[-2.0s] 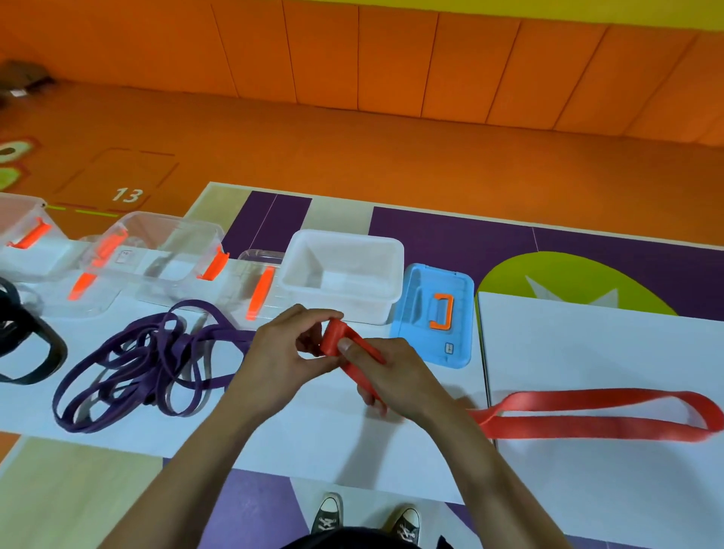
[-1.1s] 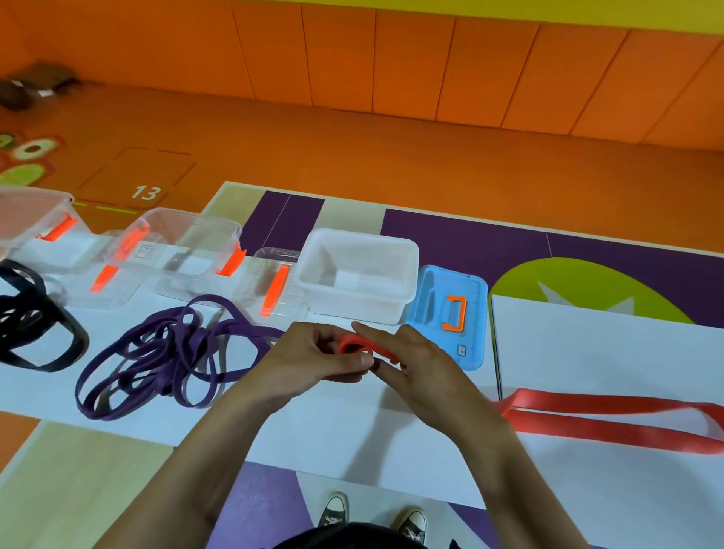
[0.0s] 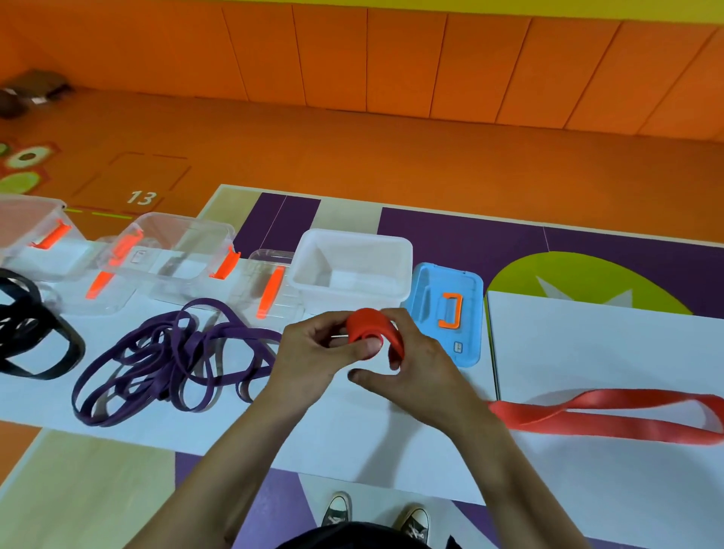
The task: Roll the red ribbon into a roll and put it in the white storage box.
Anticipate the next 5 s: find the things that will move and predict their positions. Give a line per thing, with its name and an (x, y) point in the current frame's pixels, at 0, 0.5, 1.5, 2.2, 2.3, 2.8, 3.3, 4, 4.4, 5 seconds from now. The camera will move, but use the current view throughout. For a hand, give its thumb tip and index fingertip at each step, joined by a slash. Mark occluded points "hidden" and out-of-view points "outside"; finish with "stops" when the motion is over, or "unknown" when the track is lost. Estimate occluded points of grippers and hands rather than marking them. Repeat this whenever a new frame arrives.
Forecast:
red ribbon: (371, 326) (373, 344) (392, 331) (380, 290) (382, 290) (374, 333) (385, 313) (384, 344) (380, 324) (390, 344)
left hand: (375, 345)/(366, 317) (384, 353)/(376, 327) (365, 345)/(373, 311) (368, 305)/(362, 287) (377, 311)/(370, 294) (375, 347)/(373, 309) (383, 326)/(372, 298) (375, 360)/(368, 327) (364, 328)/(364, 309) (383, 357)/(386, 322)
right hand: (351, 375)/(372, 314) (377, 363)/(361, 300) (380, 353)/(384, 311) (383, 306)/(375, 289) (391, 301)/(376, 289) (373, 344)/(371, 319) (382, 343)/(382, 325) (379, 366)/(388, 337) (398, 339)/(384, 311) (380, 365)/(381, 324)

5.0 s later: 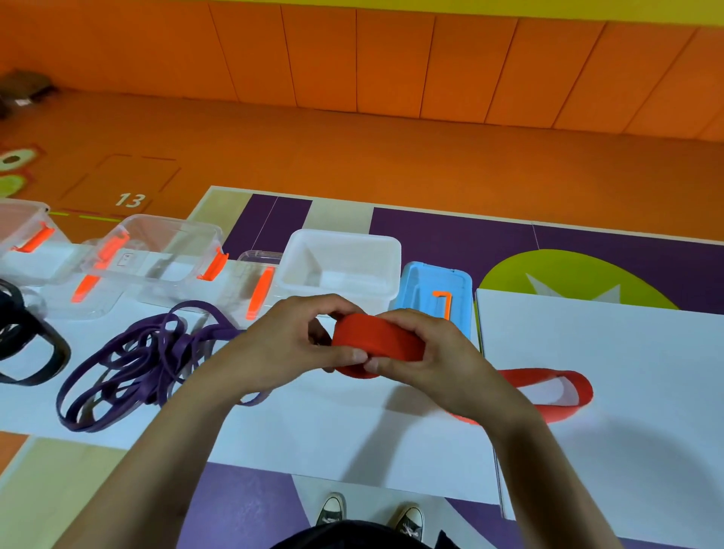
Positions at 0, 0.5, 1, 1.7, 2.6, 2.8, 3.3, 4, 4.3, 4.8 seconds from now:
red ribbon: (373, 342) (380, 301) (376, 333) (372, 310) (365, 303) (363, 296) (366, 301) (361, 328) (370, 314) (369, 301)
left hand: (366, 355)/(369, 320) (369, 314)/(368, 290) (371, 346)/(374, 315) (360, 312)/(360, 295) (356, 314)/(348, 280) (353, 308)/(346, 271) (348, 304)/(346, 278) (355, 319)/(356, 297) (348, 304)/(349, 290) (342, 294)/(349, 296)
right hand: (364, 362)/(365, 322) (406, 308)/(392, 289) (374, 345)/(374, 316) (389, 325)/(382, 295) (392, 332)/(385, 288) (389, 322)/(394, 275) (385, 311)/(380, 310) (358, 328)/(367, 311) (375, 320)/(378, 302) (386, 305)/(378, 303)

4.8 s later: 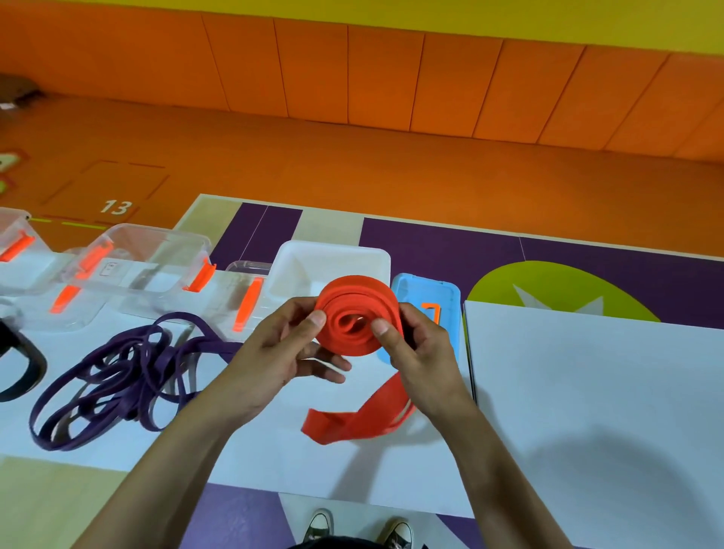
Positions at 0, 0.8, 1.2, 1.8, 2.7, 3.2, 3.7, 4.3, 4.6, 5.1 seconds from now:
red ribbon: (358, 317) (351, 315) (342, 317) (362, 343) (363, 314) (348, 350) (305, 307) (305, 316) (307, 303) (337, 342)
left hand: (330, 310)/(337, 312) (322, 310)/(327, 301) (319, 336)/(317, 321) (350, 344)/(348, 309) (339, 326)/(336, 315) (341, 345)/(337, 312) (275, 294)/(271, 280) (275, 301)/(275, 302) (263, 292)/(275, 304) (330, 335)/(325, 309)
right hand: (374, 321)/(367, 319) (374, 326)/(373, 321) (365, 314)/(356, 310) (363, 348)/(376, 325) (363, 324)/(372, 299) (358, 382)/(363, 329) (413, 339)/(424, 343) (435, 334)/(414, 341) (415, 339)/(398, 328) (341, 319)/(339, 286)

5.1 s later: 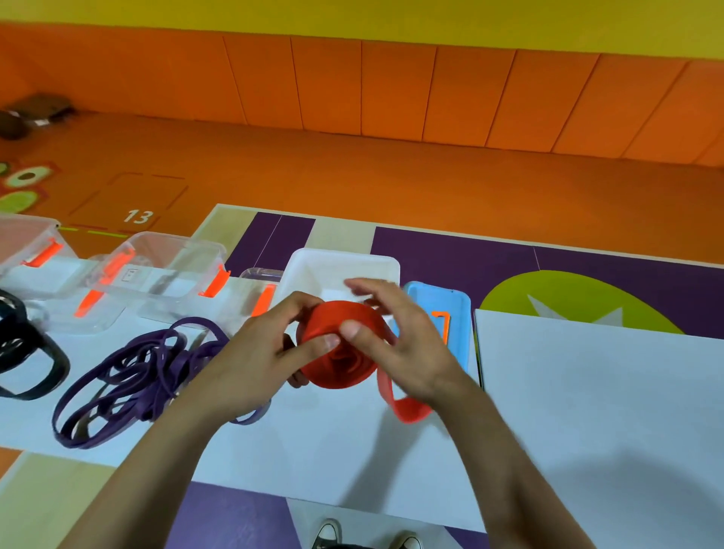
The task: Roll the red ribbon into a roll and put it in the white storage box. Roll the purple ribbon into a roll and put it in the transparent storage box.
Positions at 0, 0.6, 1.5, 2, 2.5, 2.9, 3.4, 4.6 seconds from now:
red ribbon: (343, 345) (368, 326) (396, 366) (342, 308) (346, 272) (347, 306) (345, 297) (347, 299)
left hand: (336, 338)/(331, 313) (346, 306)/(342, 300) (378, 341)/(376, 350) (314, 295)/(321, 297) (323, 257)/(326, 262) (329, 296)/(331, 303) (331, 290)/(332, 292) (130, 456)/(138, 429)
right hand: (346, 323)/(346, 291) (401, 311)/(382, 315) (419, 345)/(427, 332) (362, 317)/(369, 289) (350, 280)/(359, 274) (355, 302)/(368, 305) (345, 300)/(362, 281) (199, 393)/(209, 369)

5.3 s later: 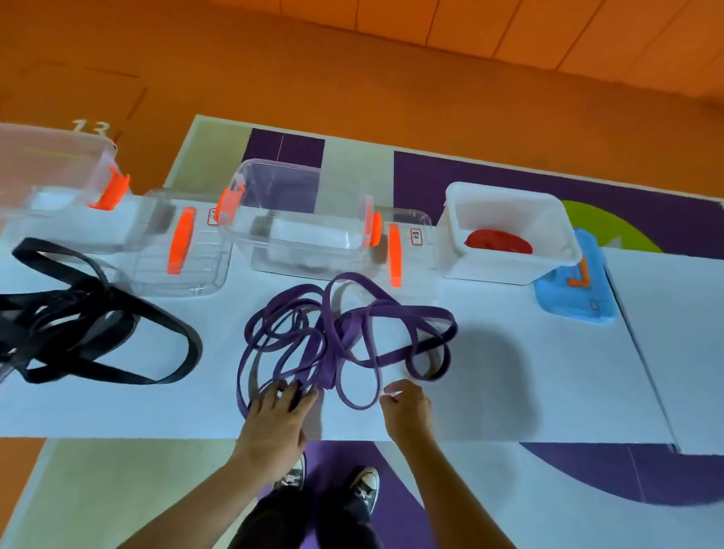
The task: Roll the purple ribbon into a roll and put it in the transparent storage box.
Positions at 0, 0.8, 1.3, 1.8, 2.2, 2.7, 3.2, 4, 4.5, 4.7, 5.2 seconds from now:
purple ribbon: (373, 328) (389, 328) (456, 339) (433, 306) (431, 257) (454, 298) (609, 308) (438, 365) (411, 376) (399, 301) (426, 362)
left hand: (285, 476)/(300, 413) (310, 432)/(312, 396) (452, 346)/(445, 247) (552, 244)/(528, 237) (581, 137)/(582, 129) (487, 72)/(485, 59) (483, 222)/(473, 228) (424, 251)/(458, 270) (431, 284)/(427, 289) (412, 278)/(377, 251) (404, 272)/(406, 255)
right hand: (386, 395)/(387, 389) (432, 351)/(434, 355) (524, 217)/(527, 229) (561, 124)/(534, 153) (384, 305)/(377, 280) (481, 364)/(479, 369) outside (540, 327)/(546, 302) (452, 285)/(392, 306) (396, 314)/(381, 316) (404, 303)/(387, 339)

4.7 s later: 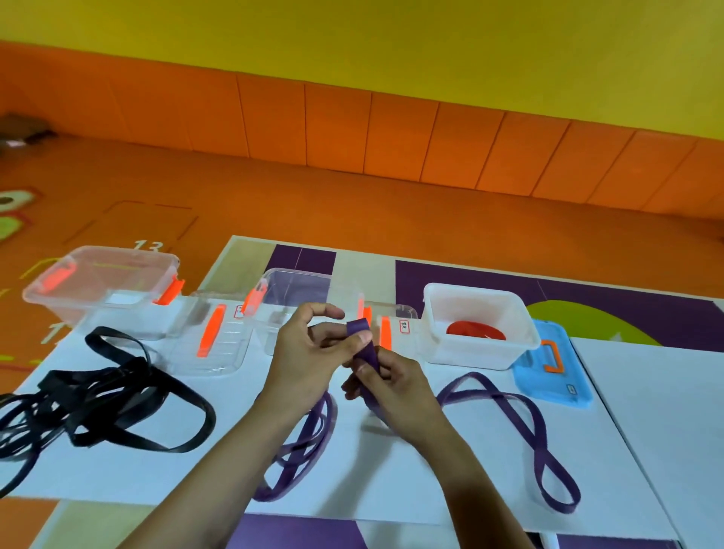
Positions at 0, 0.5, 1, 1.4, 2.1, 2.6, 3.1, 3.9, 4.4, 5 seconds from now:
purple ribbon: (366, 360) (381, 400) (385, 341) (355, 346) (370, 346) (364, 350) (355, 369) (359, 372) (366, 344) (367, 360)
left hand: (364, 335)/(344, 320) (355, 328)/(354, 318) (346, 349)/(373, 327) (358, 352)/(361, 350) (379, 355)/(380, 352) (368, 360)/(373, 353) (359, 374)/(360, 362) (362, 382)/(366, 364) (353, 354)/(359, 339) (354, 366)/(358, 348)
right hand: (358, 363)/(349, 364) (359, 351)/(349, 375) (372, 334)/(364, 352) (359, 359)/(345, 315) (361, 362)/(361, 308) (346, 376)/(362, 332) (347, 387)/(351, 326) (351, 395)/(349, 329) (377, 353)/(372, 335) (370, 367)/(364, 346)

